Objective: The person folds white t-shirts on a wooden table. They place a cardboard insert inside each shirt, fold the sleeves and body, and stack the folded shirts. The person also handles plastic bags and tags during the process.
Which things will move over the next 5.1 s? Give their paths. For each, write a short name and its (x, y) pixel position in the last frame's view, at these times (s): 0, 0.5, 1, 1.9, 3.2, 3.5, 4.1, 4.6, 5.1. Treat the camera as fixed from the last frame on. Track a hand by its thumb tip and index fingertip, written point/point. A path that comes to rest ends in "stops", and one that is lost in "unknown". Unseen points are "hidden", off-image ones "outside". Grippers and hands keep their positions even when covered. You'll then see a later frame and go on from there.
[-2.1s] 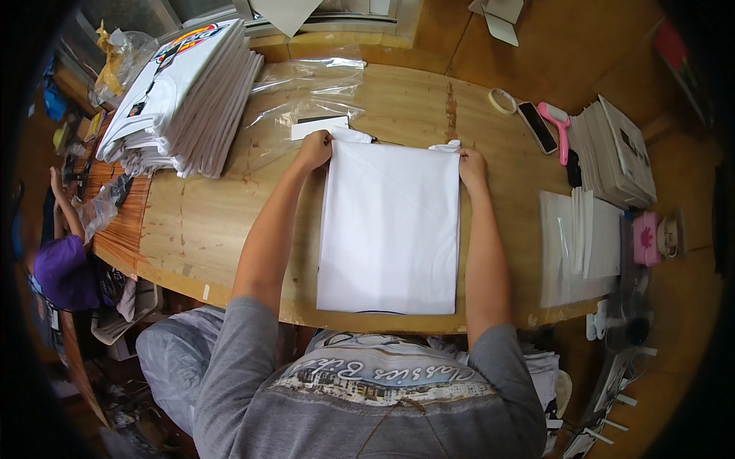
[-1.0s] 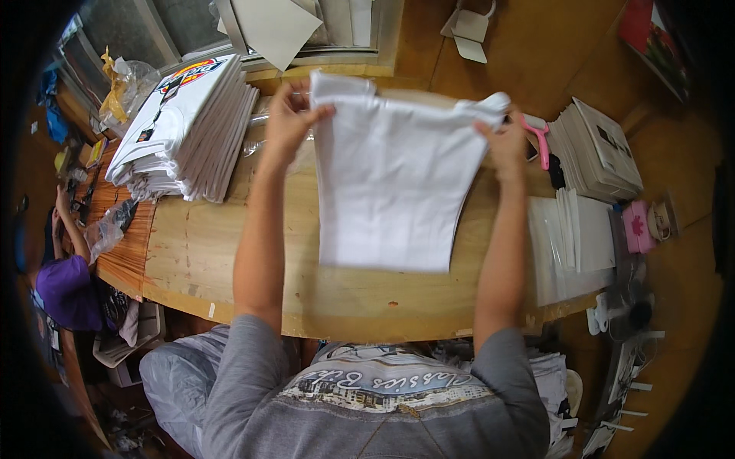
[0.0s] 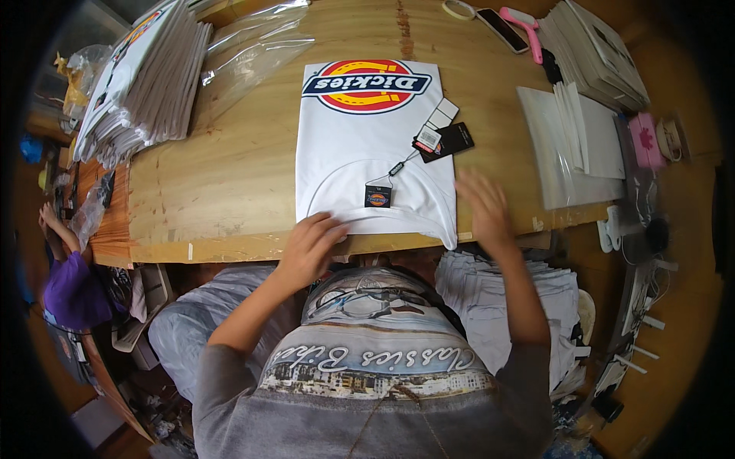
folded white Dickies shirt: (374, 149) (372, 149) (372, 149) (375, 146) (128, 56) stops
white sleeveless Dickies shirt: hidden hidden hidden hidden (512, 338) (512, 338) (505, 340) (521, 362) (480, 409)
bunch of black and white hang tags: (442, 134) (438, 143) (363, 113) (363, 114) hidden hidden hidden hidden hidden
left hand: (337, 248)/(346, 223) (379, 245)/(401, 224) (347, 234)/(353, 208) (321, 225)/(312, 192) (113, 158)/(104, 156) (232, 147)/(228, 142) (395, 274)/(410, 280) (446, 299)/(459, 308) (478, 364)/(479, 354)
right hand: (472, 204)/(457, 185) (442, 141)/(422, 139) (408, 143)/(401, 110) (439, 206)/(432, 181) (338, 174)/(336, 157) (475, 338)/(476, 334) (464, 311)/(465, 321) (572, 369)/(576, 366) (506, 396)/(514, 389)

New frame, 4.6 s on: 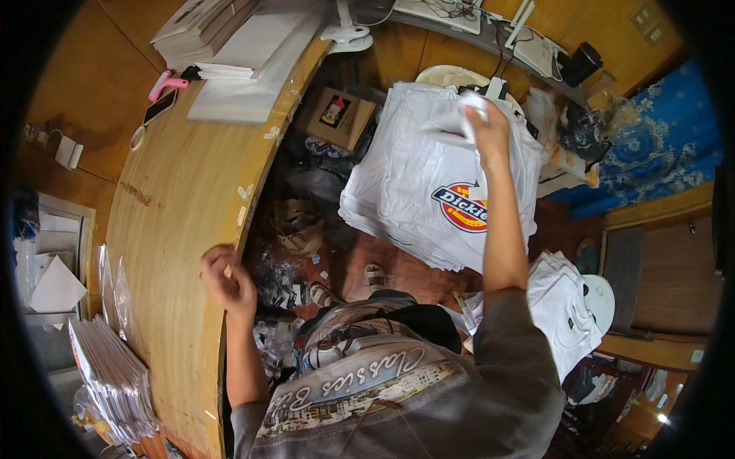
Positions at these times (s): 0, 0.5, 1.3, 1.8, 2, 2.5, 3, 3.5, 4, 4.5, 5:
white sleeveless Dickies shirt: (459, 172) (333, 280) (175, 402) (131, 328) (104, 261) (87, 306) (145, 295) (79, 280) (181, 278) (190, 277) (220, 252)
left hand: (231, 261)/(231, 255) (255, 263)/(236, 261) unknown
right hand: (463, 109)/(465, 103) (253, 255)/(241, 245) (251, 183)/(243, 181) outside unknown

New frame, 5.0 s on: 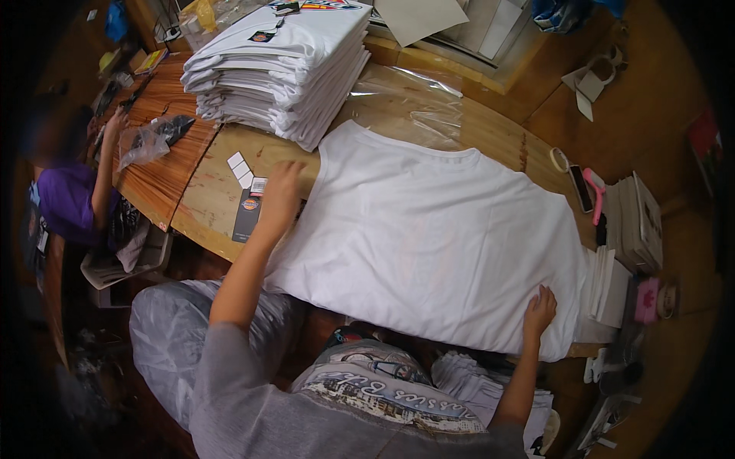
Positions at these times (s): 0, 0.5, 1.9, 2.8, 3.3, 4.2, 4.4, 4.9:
white sleeveless Dickies shirt: (431, 241) (441, 242) (447, 251) (443, 252) (506, 235) (508, 138) (511, 241) (458, 244)
left hand: (294, 180)/(301, 163) (335, 130)/(339, 125) (463, 156)/(459, 148) (364, 164)/(360, 149) (304, 60)/(290, 48) unknown
right hand: (536, 298)/(543, 285) (554, 225)/(553, 214) (579, 227)/(583, 227) (571, 229)/(572, 221) (682, 259)/(685, 251) unknown

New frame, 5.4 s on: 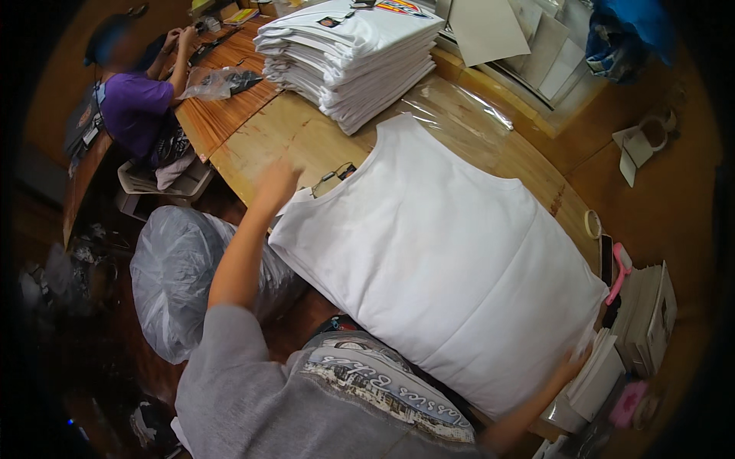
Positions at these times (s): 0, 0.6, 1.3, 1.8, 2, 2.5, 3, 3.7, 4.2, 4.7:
white sleeveless Dickies shirt: (442, 258) (440, 264) (444, 259) (446, 261) (446, 254) (461, 251) (460, 253) (468, 280) (463, 282) (463, 285)
left hand: (308, 172)/(296, 171) (282, 208)/(286, 195) (301, 180)/(311, 167) (342, 270)/(338, 259) (342, 265)/(339, 260) (286, 289)/(289, 287) (307, 195)/(296, 145) (298, 179)/(294, 179) (261, 199)/(273, 190) (259, 207)/(263, 198)
right hand: (572, 350)/(590, 341) (520, 418)/(524, 421) (544, 398)/(554, 401) (383, 335)/(382, 315) (408, 296)/(410, 285) (436, 271)/(441, 261) (438, 270)/(444, 266) (510, 399)/(517, 401) (498, 417)/(503, 416) (495, 423)/(495, 417)

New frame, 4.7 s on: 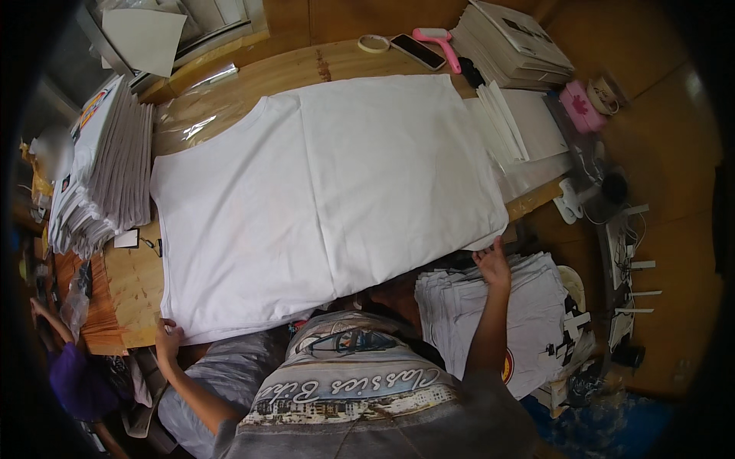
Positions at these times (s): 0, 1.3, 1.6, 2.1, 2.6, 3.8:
white sleeveless Dickies shirt: (327, 201) (328, 203) (323, 205) (326, 209) (314, 193) (314, 193)
left hand: (177, 334)/(172, 326) (178, 165)/(176, 158) (266, 118)/(256, 116) (217, 161)/(219, 146) (205, 202)/(193, 183) (290, 246)/(281, 216)
right hand: (497, 240)/(491, 236) (445, 88)/(451, 89) (438, 79)/(444, 85) (415, 75)/(421, 60) (347, 154)/(341, 132) (518, 112)/(514, 105)

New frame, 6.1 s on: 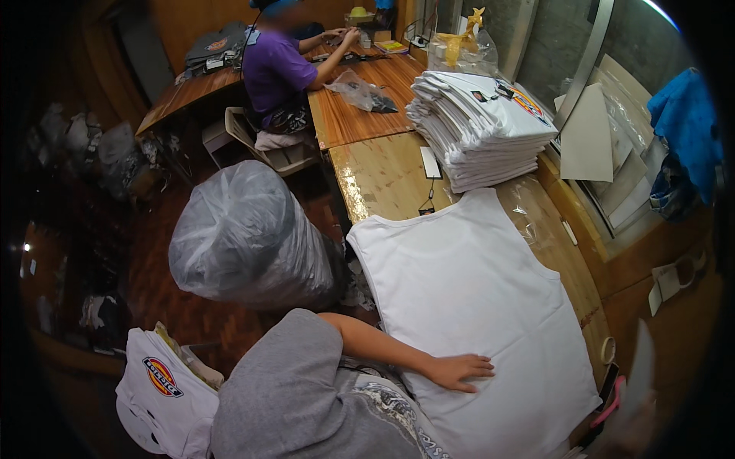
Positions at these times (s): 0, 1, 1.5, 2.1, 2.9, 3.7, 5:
white sleeveless Dickies shirt: (477, 321) (477, 321) (477, 321) (477, 321) (477, 321) (477, 321) (465, 358)
brown cardboard insert: (637, 379) (468, 297) (468, 297) (468, 295) (454, 276) (455, 272) (443, 265)
left hand: (474, 390)/(496, 376) (440, 232)/(443, 216) (478, 222)/(479, 201) (447, 258)/(447, 228) (443, 298)/(452, 273) (443, 297)/(452, 274) (466, 316)/(482, 319)
right hand: (651, 399)/(644, 416) (540, 396)/(554, 398) (538, 424)/(550, 425) (500, 356)/(518, 351) (494, 329)/(513, 322) (495, 328)/(515, 318) (512, 346)/(513, 337)

